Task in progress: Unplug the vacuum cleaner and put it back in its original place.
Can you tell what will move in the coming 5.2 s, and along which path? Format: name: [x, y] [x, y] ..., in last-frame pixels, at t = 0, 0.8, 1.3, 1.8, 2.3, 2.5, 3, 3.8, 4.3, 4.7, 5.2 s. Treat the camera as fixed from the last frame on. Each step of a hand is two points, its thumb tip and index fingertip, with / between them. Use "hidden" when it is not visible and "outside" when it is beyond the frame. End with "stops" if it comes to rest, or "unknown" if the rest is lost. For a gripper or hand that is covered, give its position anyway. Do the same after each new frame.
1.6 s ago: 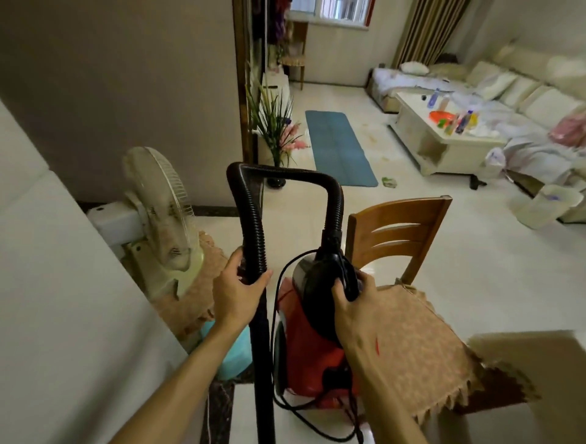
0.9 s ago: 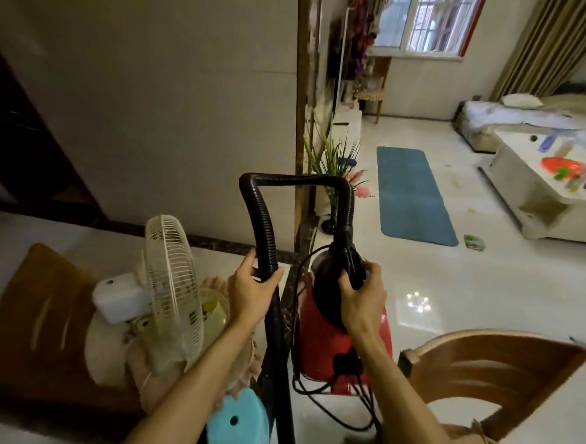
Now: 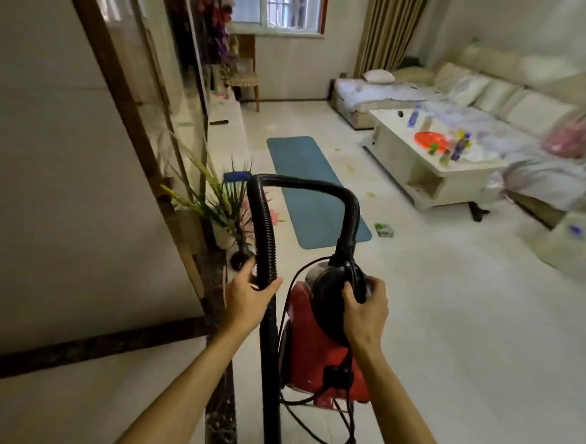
red and black vacuum cleaner: [325, 334] [458, 220] [544, 217] outside outside outside outside outside outside outside outside
left hand: [285, 276]/[265, 257] [437, 183]/[432, 171] [539, 178]/[539, 168] outside outside outside outside outside outside outside outside
right hand: [349, 281]/[359, 276] [484, 199]/[492, 198] [583, 206]/outside outside outside outside outside outside outside outside outside

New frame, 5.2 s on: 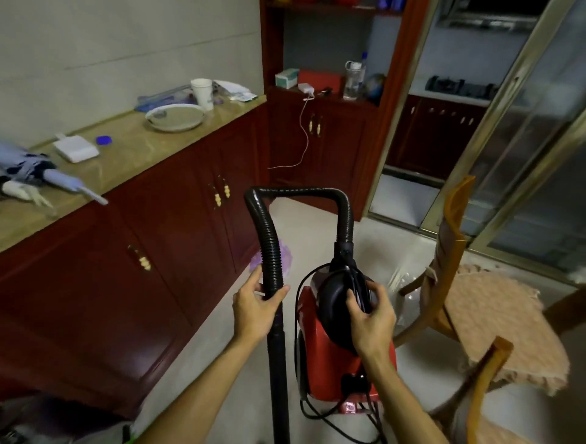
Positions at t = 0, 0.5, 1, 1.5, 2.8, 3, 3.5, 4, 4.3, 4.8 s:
red and black vacuum cleaner: [337, 337] [354, 261] [364, 219] [355, 188] [312, 189] [311, 198] [303, 207] [301, 212] [298, 216] [298, 218]
left hand: [289, 288]/[275, 261] [325, 195]/[319, 178] [344, 159]/[341, 142] [330, 142]/[322, 129] [290, 169]/[279, 171] [288, 180]/[278, 183] [288, 193]/[279, 195] [284, 200]/[277, 202] [281, 207]/[275, 210] [282, 211]/[274, 213]
right hand: [348, 292]/[356, 283] [367, 201]/[372, 197] [372, 163]/[376, 158] [352, 139]/[355, 136] [301, 156]/[299, 156] [300, 169]/[299, 168] [293, 182]/[292, 180] [291, 188]/[291, 186] [291, 191]/[292, 190] [292, 194]/[292, 193]

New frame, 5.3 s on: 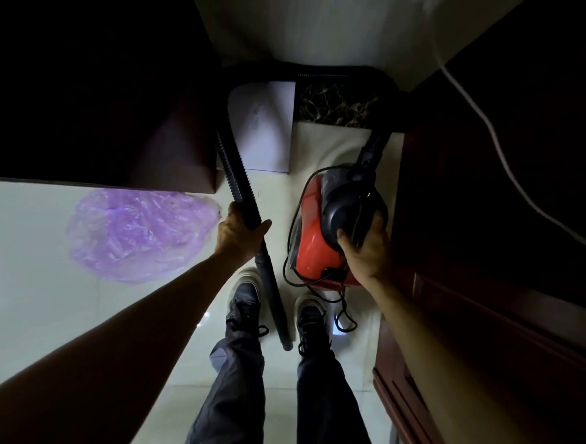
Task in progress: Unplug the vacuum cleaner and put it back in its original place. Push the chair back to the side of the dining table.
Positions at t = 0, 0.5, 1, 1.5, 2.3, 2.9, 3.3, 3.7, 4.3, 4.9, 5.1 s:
left hand: [268, 220]/[246, 206] [230, 280]/[189, 213] unknown
right hand: [338, 230]/[373, 205] [355, 275]/[390, 206] unknown

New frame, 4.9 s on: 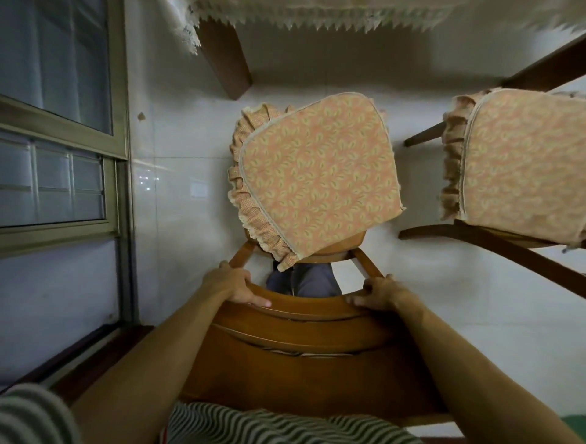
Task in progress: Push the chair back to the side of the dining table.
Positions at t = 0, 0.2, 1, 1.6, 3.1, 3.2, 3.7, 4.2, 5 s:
wooden chair with crooked peach cushion: [313, 233] [315, 232] [339, 149] [323, 82] [320, 73] [322, 67] [325, 18] stops
left hand: [271, 304]/[249, 278] [269, 308]/[249, 278] [291, 198]/[263, 179] [274, 88]/[254, 86] outside outside outside outside outside
right hand: [346, 298]/[365, 287] [345, 298]/[366, 285] [372, 204]/[388, 195] [360, 80]/[382, 99] outside/[373, 8] outside outside outside outside

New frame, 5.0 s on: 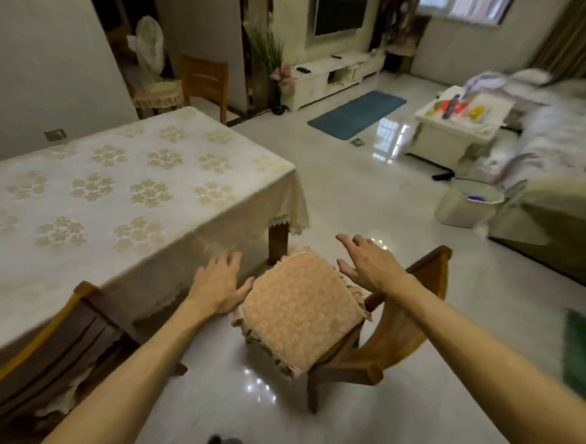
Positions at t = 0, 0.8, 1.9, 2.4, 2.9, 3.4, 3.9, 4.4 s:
wooden chair with peach cushion: [330, 320] [330, 320] [330, 320] [334, 340] [336, 340] [336, 332] [304, 296] [280, 272]
left hand: [254, 275]/[242, 250] [394, 260]/[377, 247] [353, 330]/[328, 326] [365, 347]/[343, 356] [372, 342]/[349, 358] [366, 338]/[344, 358] [329, 305]/[306, 320] [279, 260]/[262, 277]
right hand: [337, 258]/[337, 233] [449, 251]/[452, 231] [380, 295]/[370, 288] [394, 304]/[384, 298] [396, 308]/[388, 300] [390, 301]/[385, 295] [354, 272]/[348, 267] [305, 233]/[304, 235]

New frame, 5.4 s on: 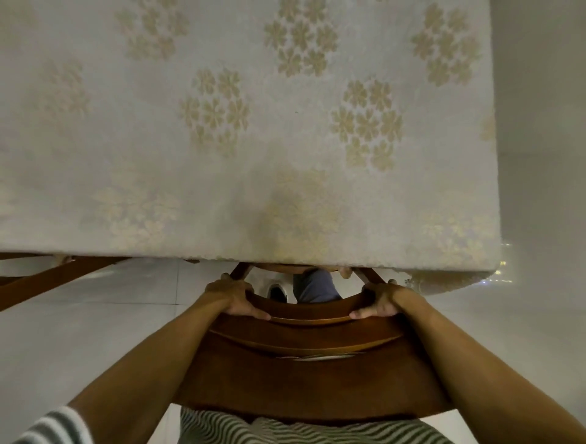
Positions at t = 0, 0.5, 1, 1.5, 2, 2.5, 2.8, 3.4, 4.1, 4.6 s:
left hand: [272, 315]/[252, 289] [270, 307]/[254, 283] [247, 301]/[241, 278] [262, 276]/[253, 221] [337, 246]/[323, 194] outside outside outside outside outside
right hand: [350, 314]/[364, 289] [349, 305]/[363, 274] [374, 307]/[379, 297] [383, 271]/[388, 247] [467, 245]/[489, 202] outside outside outside outside outside

